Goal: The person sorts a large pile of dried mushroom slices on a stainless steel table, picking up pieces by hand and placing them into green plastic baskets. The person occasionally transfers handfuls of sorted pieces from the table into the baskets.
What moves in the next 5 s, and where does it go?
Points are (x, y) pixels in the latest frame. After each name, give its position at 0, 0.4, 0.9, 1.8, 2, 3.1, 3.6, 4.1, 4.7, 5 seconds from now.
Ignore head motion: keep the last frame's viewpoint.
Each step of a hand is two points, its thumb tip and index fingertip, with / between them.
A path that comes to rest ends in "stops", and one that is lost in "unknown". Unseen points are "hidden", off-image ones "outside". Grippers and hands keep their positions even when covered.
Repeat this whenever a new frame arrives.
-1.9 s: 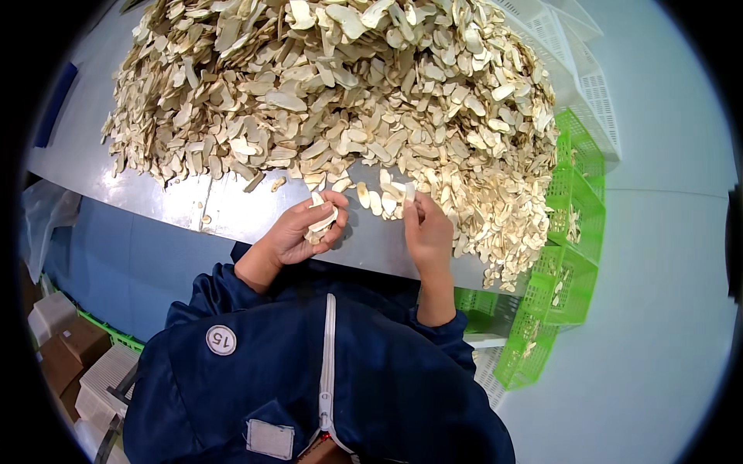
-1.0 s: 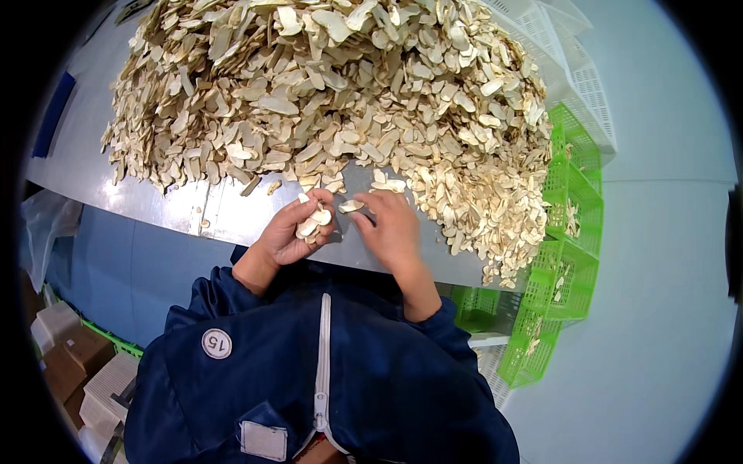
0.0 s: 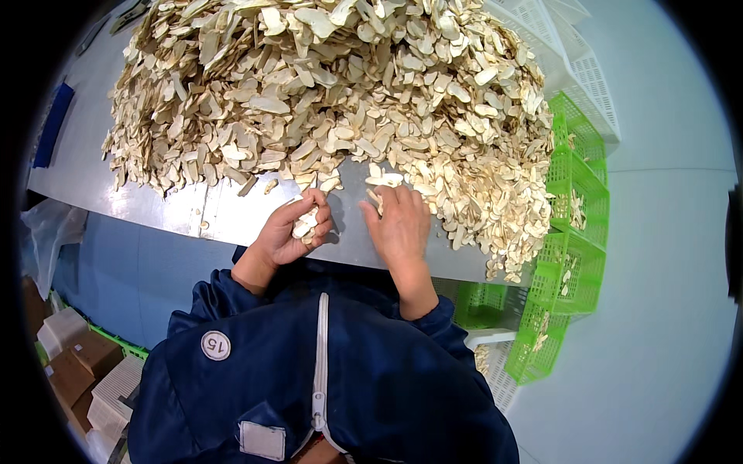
small bunch of pale mushroom slices: hidden hidden (383, 190) (387, 190) (388, 211) hidden hidden hidden hidden hidden
left hand: (308, 195)/(320, 203) (311, 193)/(337, 194) (312, 197)/(327, 199) (309, 191)/(337, 204) (305, 187)/(327, 203) (299, 185)/(319, 202) (304, 188)/(327, 205) stops
right hand: (368, 206)/(380, 198) (365, 216)/(365, 203) (387, 200)/(392, 188) (391, 199)/(396, 186) (388, 210)/(390, 198) (517, 314)/(515, 306) (400, 206)/(406, 201) (403, 204)/(405, 194) (455, 191)/(460, 177) (397, 178)/(400, 170)

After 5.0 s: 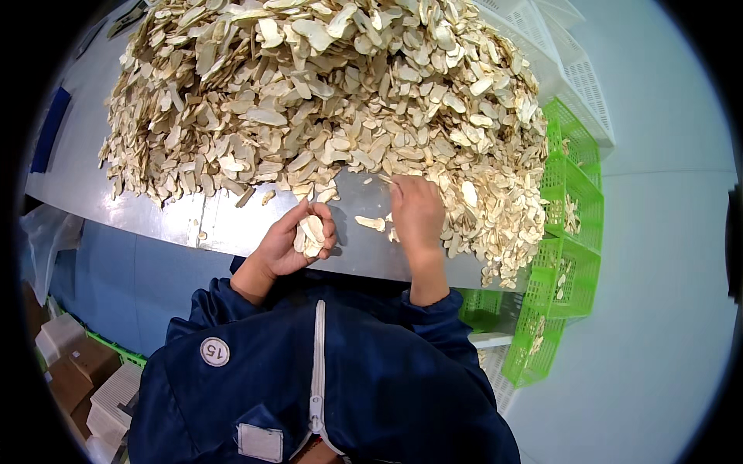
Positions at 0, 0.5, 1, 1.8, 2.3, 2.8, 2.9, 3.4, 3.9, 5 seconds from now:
handful of dried mushroom slices: (309, 235) (310, 233) (291, 231) (304, 231) (305, 232) (310, 230) (311, 230) (306, 233) (307, 232) (299, 224)
pale oblong mushroom slice: (388, 181) (329, 212) hidden hidden hidden hidden hidden hidden hidden hidden
long cream mushroom slice: hidden hidden hidden (362, 191) (351, 211) (347, 217) (319, 224) (312, 232) (314, 224) hidden
left hand: (303, 198)/(327, 215) (300, 197)/(336, 200) (283, 199)/(303, 208) (296, 198)/(317, 207) (298, 199)/(319, 210) (298, 199)/(327, 204) (300, 198)/(330, 203) (304, 206)/(325, 211) (301, 207)/(323, 208) (293, 200)/(314, 199)
right hand: (393, 188)/(397, 179) (362, 214)/(363, 199) (419, 204)/(418, 188) (380, 200)/(378, 185) (378, 206)/(379, 190) (360, 220)/(364, 207) (373, 207)/(379, 194) (403, 209)/(407, 200) (386, 206)/(389, 204) (536, 331)/(543, 328)

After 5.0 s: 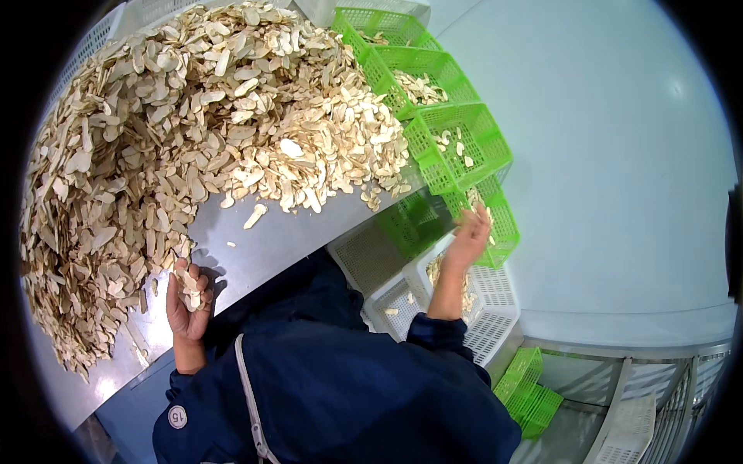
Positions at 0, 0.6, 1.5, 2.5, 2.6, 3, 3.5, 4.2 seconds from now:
handful of dried mushroom slices: (189, 287) (172, 325) (194, 289) stops
thin mushroom slice: hidden hidden hidden (240, 202) (241, 205) (241, 219) (248, 223) (412, 222)
left hand: (172, 274)/(184, 260) (153, 312)/(160, 298) (177, 272)/(188, 260) (177, 272)/(189, 259) (178, 271)/(190, 259) (177, 272)/(190, 259) (179, 272)/(191, 259) (173, 271)/(184, 258)
right hand: (463, 215)/(470, 207) (209, 282)/(193, 277) (234, 216)/(224, 204) (249, 207)/(246, 194) (250, 210)/(249, 198) (252, 215)/(242, 209) (251, 222)/(243, 215) (412, 229)/(409, 228)

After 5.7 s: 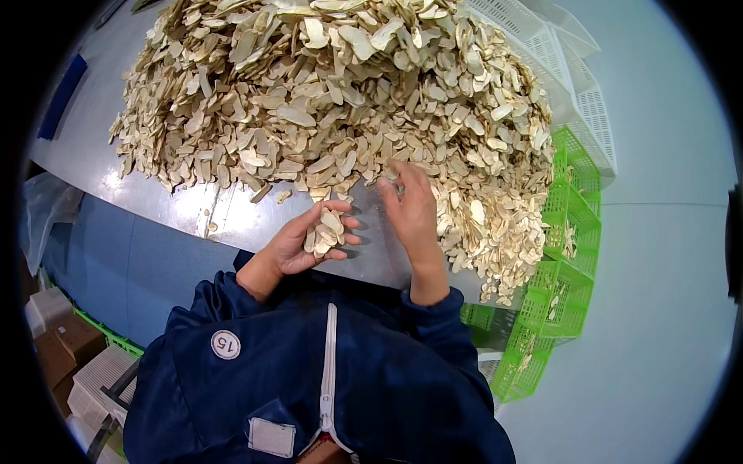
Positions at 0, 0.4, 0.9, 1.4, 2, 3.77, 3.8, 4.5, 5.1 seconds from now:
short rounded mushroom slice: hidden (364, 209) (387, 213) hidden hidden hidden hidden hidden hidden
ragged mushroom slice: hidden hidden hidden (373, 201) (376, 223) (382, 220) (382, 220) (387, 215) (388, 213)
left hand: (319, 201)/(349, 207) (317, 203)/(340, 217) (322, 208)/(346, 217) (319, 208)/(338, 218) (327, 223)/(335, 223) stops
right hand: (383, 187)/(389, 172) (398, 207)/(403, 195) (377, 220)/(381, 202) (391, 202)/(394, 189) (392, 227)/(385, 206) (379, 220)/(389, 217) (380, 221)/(390, 218) (384, 228)/(395, 220) (387, 226)/(394, 227)

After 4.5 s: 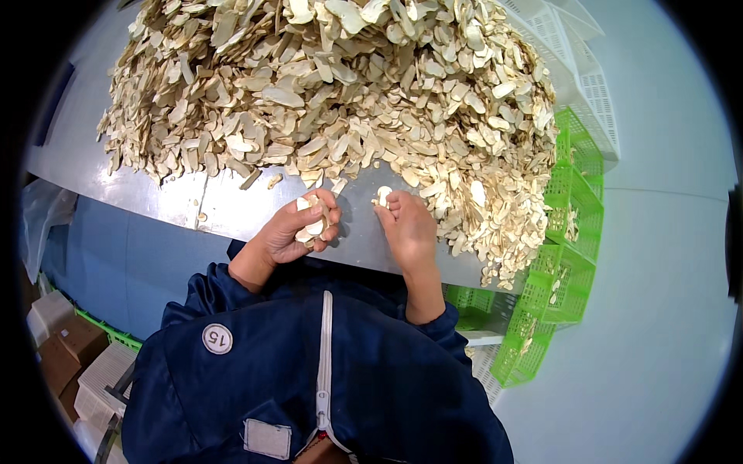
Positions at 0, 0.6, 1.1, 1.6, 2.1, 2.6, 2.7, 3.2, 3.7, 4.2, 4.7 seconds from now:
handful of dried mushroom slices: (310, 220) (310, 220) (311, 222) (341, 220) (324, 220) (343, 226) (348, 223) (329, 227) (329, 215) (319, 214) (323, 209)
ragged mushroom slice: (383, 196) (384, 195) (384, 196) (376, 194) (382, 200) (374, 198) (375, 196) (384, 195) (396, 184) (413, 202) hidden
left hand: (319, 204)/(330, 204) (318, 203)/(329, 203) (321, 208)/(332, 207) (354, 198)/(364, 197) (333, 193)/(353, 187) (358, 209)/(371, 204) (365, 209)/(377, 205) (342, 205)/(361, 203) (337, 191)/(360, 193) (327, 187)/(352, 186) (326, 183)/(351, 184)
right hand: (379, 210)/(391, 202) (382, 208)/(390, 209) (386, 206)/(396, 206) (378, 208)/(382, 209) (398, 207)/(400, 196) (386, 202)/(390, 202) (387, 202)/(391, 204) (412, 198)/(412, 188) (396, 196)/(399, 187) (413, 207)/(410, 199) (564, 222)/(558, 213)

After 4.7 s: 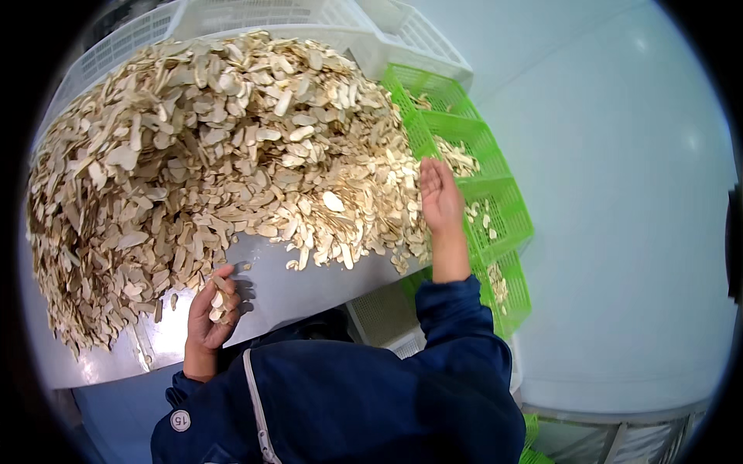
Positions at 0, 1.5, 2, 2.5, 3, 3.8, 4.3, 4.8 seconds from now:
tan mushroom slice: hidden hidden hidden (237, 212) (322, 223) hidden hidden hidden
right hand: (436, 168)/(426, 164) (238, 215)/(242, 204) (223, 223)/(232, 214) (230, 217)/(232, 203) (323, 206)/(313, 201) (474, 155)/(487, 141) (262, 240)/(251, 229) (277, 257)/(281, 234)

